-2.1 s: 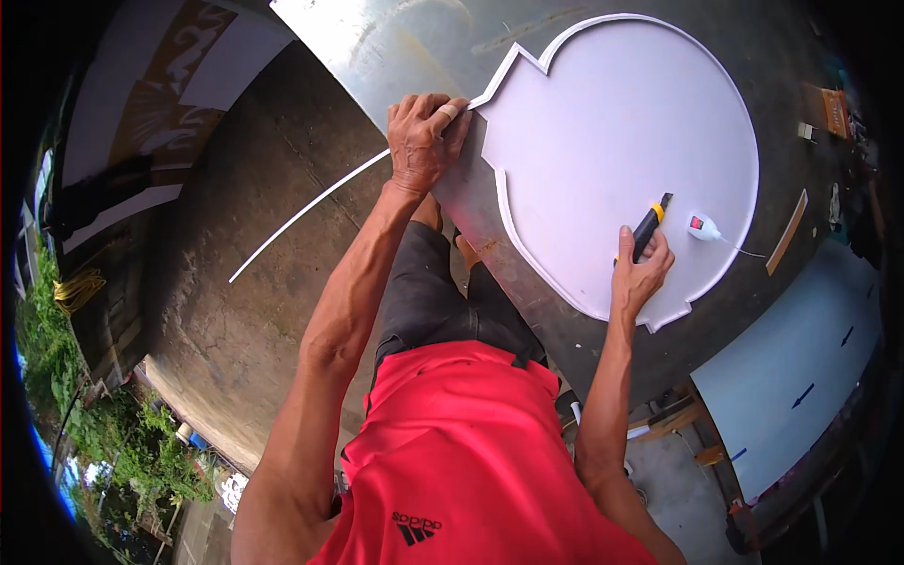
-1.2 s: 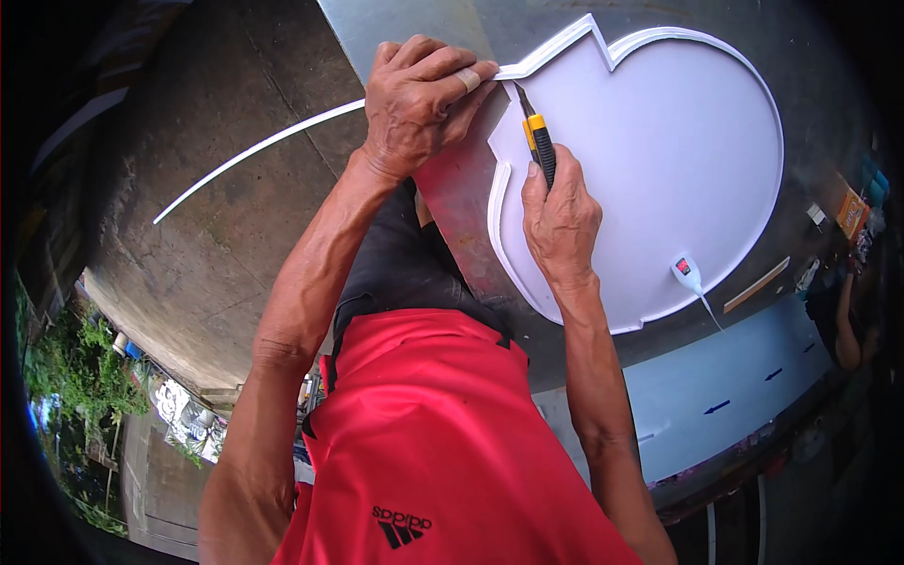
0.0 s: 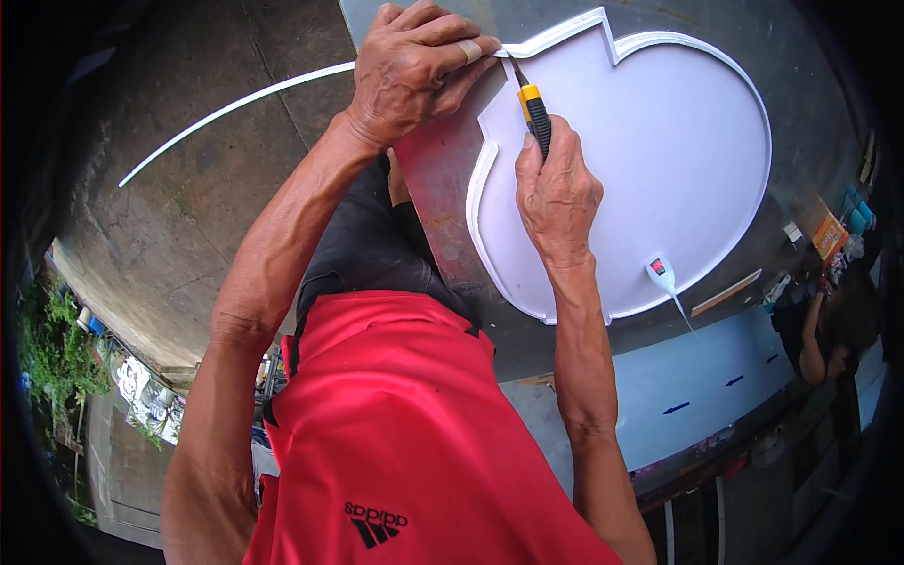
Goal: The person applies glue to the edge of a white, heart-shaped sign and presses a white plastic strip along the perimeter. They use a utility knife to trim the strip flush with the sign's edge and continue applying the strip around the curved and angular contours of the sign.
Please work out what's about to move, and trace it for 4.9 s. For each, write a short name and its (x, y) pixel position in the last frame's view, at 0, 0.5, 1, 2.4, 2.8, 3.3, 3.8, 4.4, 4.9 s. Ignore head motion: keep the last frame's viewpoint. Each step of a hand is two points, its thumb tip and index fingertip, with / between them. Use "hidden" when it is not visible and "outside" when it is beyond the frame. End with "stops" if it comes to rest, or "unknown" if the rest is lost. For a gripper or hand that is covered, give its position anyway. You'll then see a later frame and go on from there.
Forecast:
right hand: (526, 142)/(549, 118) (526, 141)/(548, 121) (523, 141)/(545, 130) (524, 145)/(546, 124) (524, 143)/(546, 126) (523, 143)/(546, 130) (522, 144)/(546, 139) (528, 146)/(548, 143) (524, 148)/(545, 147)

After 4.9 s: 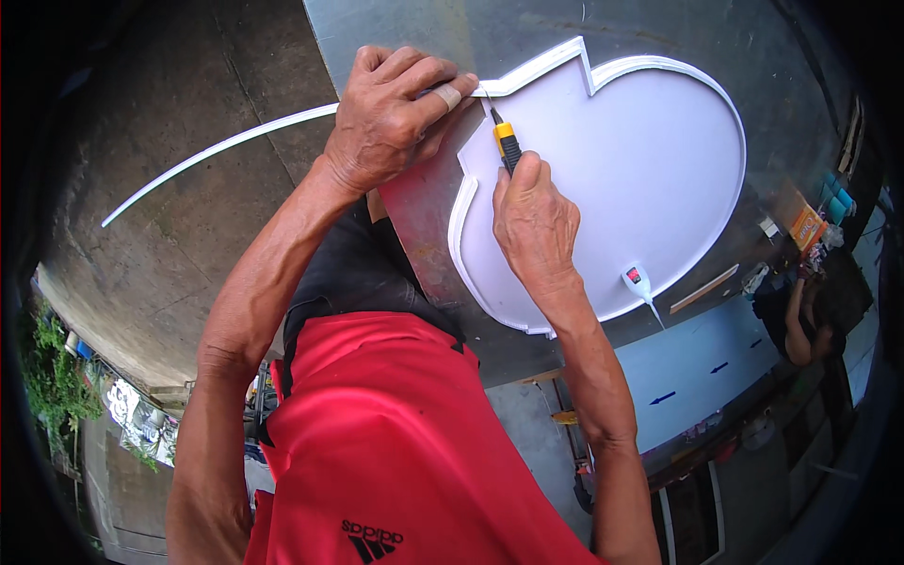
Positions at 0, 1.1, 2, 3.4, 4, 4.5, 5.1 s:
yellow and black utility knife: (508, 147) outside (618, 21) stops
small white glue bottle: (637, 281) (637, 281) (637, 281) (616, 242) (587, 201) stops
long white plastic strip: (271, 127) (209, 318) (437, 70) (300, 179) (314, 162) stops
left hand: (452, 104)/(471, 82) (344, 90)/(343, 68) (470, 87)/(454, 71) (471, 58)/(447, 44) (474, 52)/(447, 51) stops
right hand: (503, 178)/(523, 178) (580, 22)/(594, 4) (521, 101)/(533, 98) (606, 233)/(629, 223) (581, 192)/(597, 179) (580, 180)/(594, 165) (581, 178)/(595, 168)

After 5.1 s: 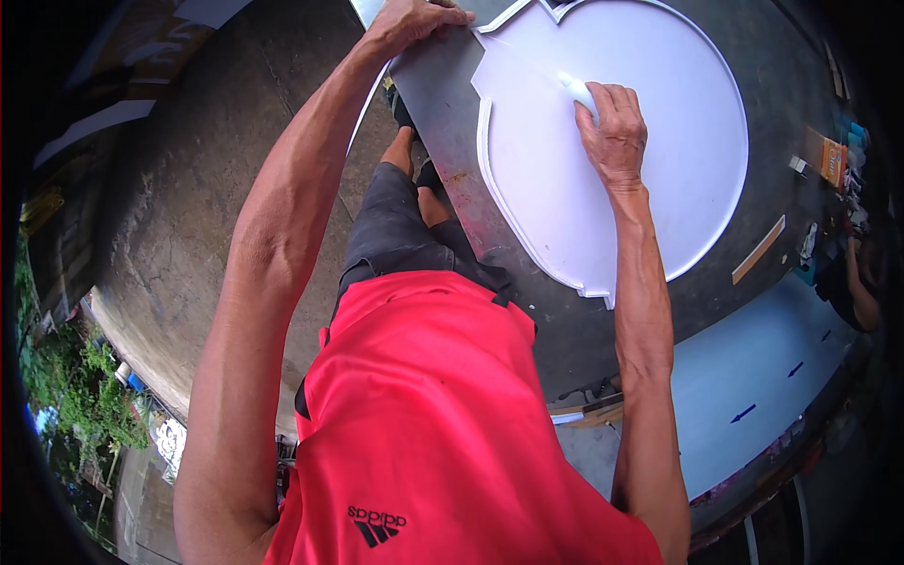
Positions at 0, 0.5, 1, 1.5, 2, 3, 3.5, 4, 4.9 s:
small white glue bottle: (578, 93) (577, 93) (578, 91) (579, 91) (586, 89) (661, 161) stops
long white plastic strip: (363, 113) (363, 110) (364, 110) (364, 111) (368, 100) (344, 174) (236, 197) (266, 105) (565, 166)
left hand: (464, 13)/(451, 23) (464, 15)/(449, 23) (464, 15)/(451, 23) (463, 17)/(452, 23) (463, 16)/(450, 25) (455, 19)/(458, 41) unknown
right hand: (585, 104)/(589, 85) (585, 103)/(588, 86) (584, 105)/(589, 85) (587, 104)/(591, 84) (593, 101)/(598, 83) (652, 157)/(661, 157) (615, 175)/(615, 165) (396, 237)/(378, 160) (582, 210)/(586, 207)

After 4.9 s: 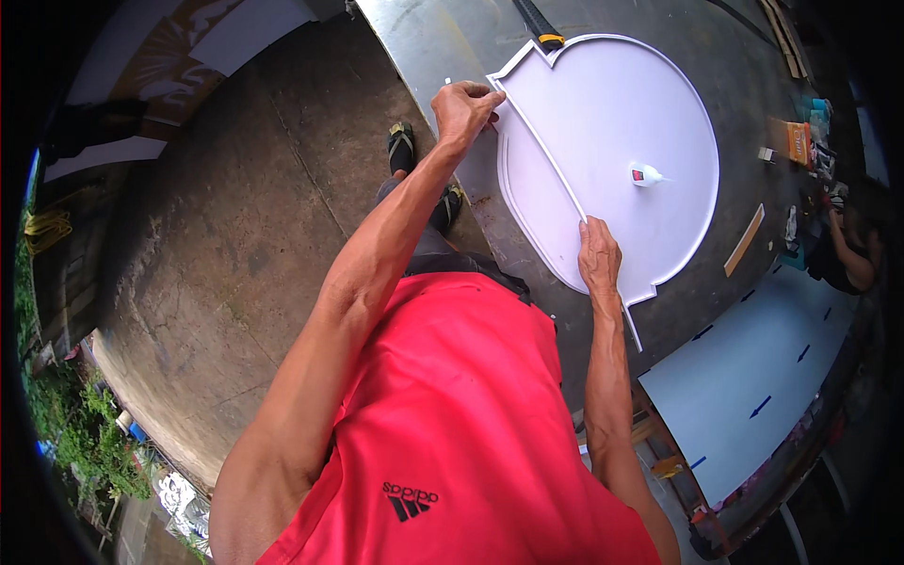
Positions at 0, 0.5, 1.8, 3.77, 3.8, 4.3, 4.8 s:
right hand: (585, 224)/(587, 222) (582, 222)/(586, 216) (576, 222)/(576, 211) (583, 218)/(582, 205) (583, 218)/(582, 205) (581, 220)/(582, 206) (551, 170)/(559, 157)

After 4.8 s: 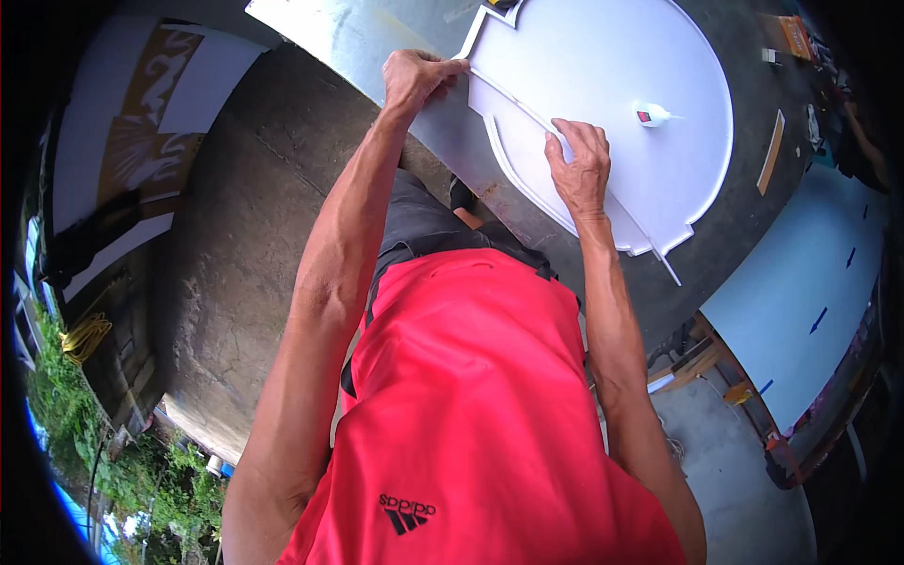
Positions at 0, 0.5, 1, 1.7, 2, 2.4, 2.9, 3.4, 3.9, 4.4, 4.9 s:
long white plastic strip: (564, 141) (565, 146) (560, 140) (556, 156) (596, 166) (571, 156) (555, 146) (557, 149) (553, 152) (553, 156) (566, 170)
left hand: (468, 64)/(451, 74) (464, 75)/(453, 84) (450, 130)/(467, 79) (458, 129)/(467, 87) stops
right hand: (552, 137)/(556, 121) (491, 86)/(492, 80) (494, 88)/(493, 76) (489, 96)/(492, 89) (499, 91)/(502, 89) (494, 96)/(497, 91) (489, 90)/(487, 81) (494, 95)/(492, 84) (491, 86)/(490, 74) (487, 94)/(487, 84) (520, 88)/(516, 74)

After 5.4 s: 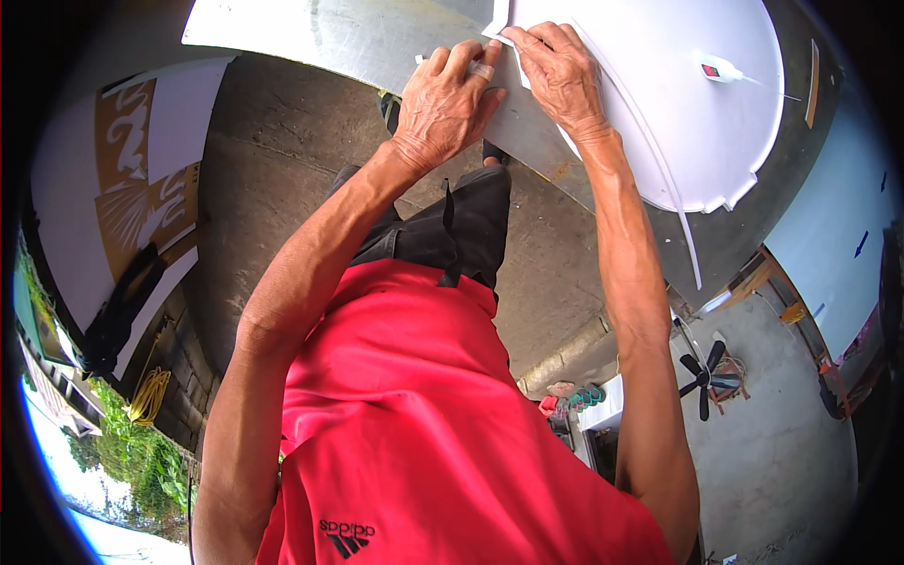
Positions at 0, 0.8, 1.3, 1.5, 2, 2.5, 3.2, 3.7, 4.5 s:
long white plastic strip: (646, 131) (646, 131) (667, 185) (676, 193) (669, 164) (561, 68) (558, 66) (558, 65) (551, 62)
left hand: (502, 94)/(496, 49) (484, 89)/(485, 61) (497, 94)/(491, 87) (524, 106)/(518, 102) (523, 67)/(496, 59) (514, 38)/(490, 44) (507, 35)/(495, 42) (494, 39)/(486, 43) (501, 33)/(485, 42)
right hand: (521, 52)/(503, 28) (529, 52)/(516, 37) (610, 94)/(617, 78) (613, 95)/(610, 80) (592, 86)/(589, 78) (580, 74)/(575, 66) stops

